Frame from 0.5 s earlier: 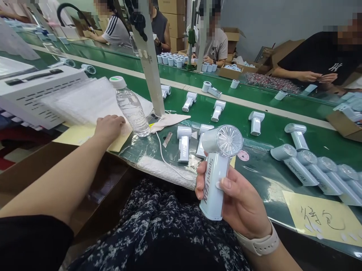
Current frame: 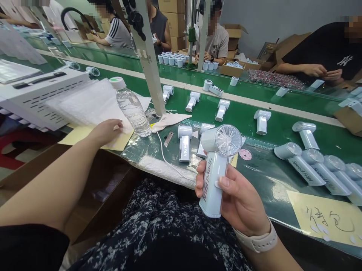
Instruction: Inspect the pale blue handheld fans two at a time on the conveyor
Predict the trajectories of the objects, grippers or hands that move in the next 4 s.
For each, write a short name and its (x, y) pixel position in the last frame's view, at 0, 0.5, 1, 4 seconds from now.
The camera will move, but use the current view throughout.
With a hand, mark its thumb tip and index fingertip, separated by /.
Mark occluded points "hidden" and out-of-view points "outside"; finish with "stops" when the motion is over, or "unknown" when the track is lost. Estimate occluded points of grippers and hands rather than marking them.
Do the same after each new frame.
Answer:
pale blue handheld fan: (217, 169) (230, 163) (235, 168) hidden
translucent plastic bag: (90, 105) (96, 100) hidden hidden
left hand: (125, 127)/(121, 126) (82, 94)/(70, 96) unknown
right hand: (218, 177)/(204, 169) (221, 177)/(217, 169) (244, 175)/(227, 166) unknown

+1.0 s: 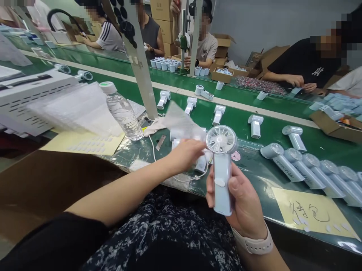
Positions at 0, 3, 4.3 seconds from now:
white charging cable: (154, 154) (154, 154) (142, 205)

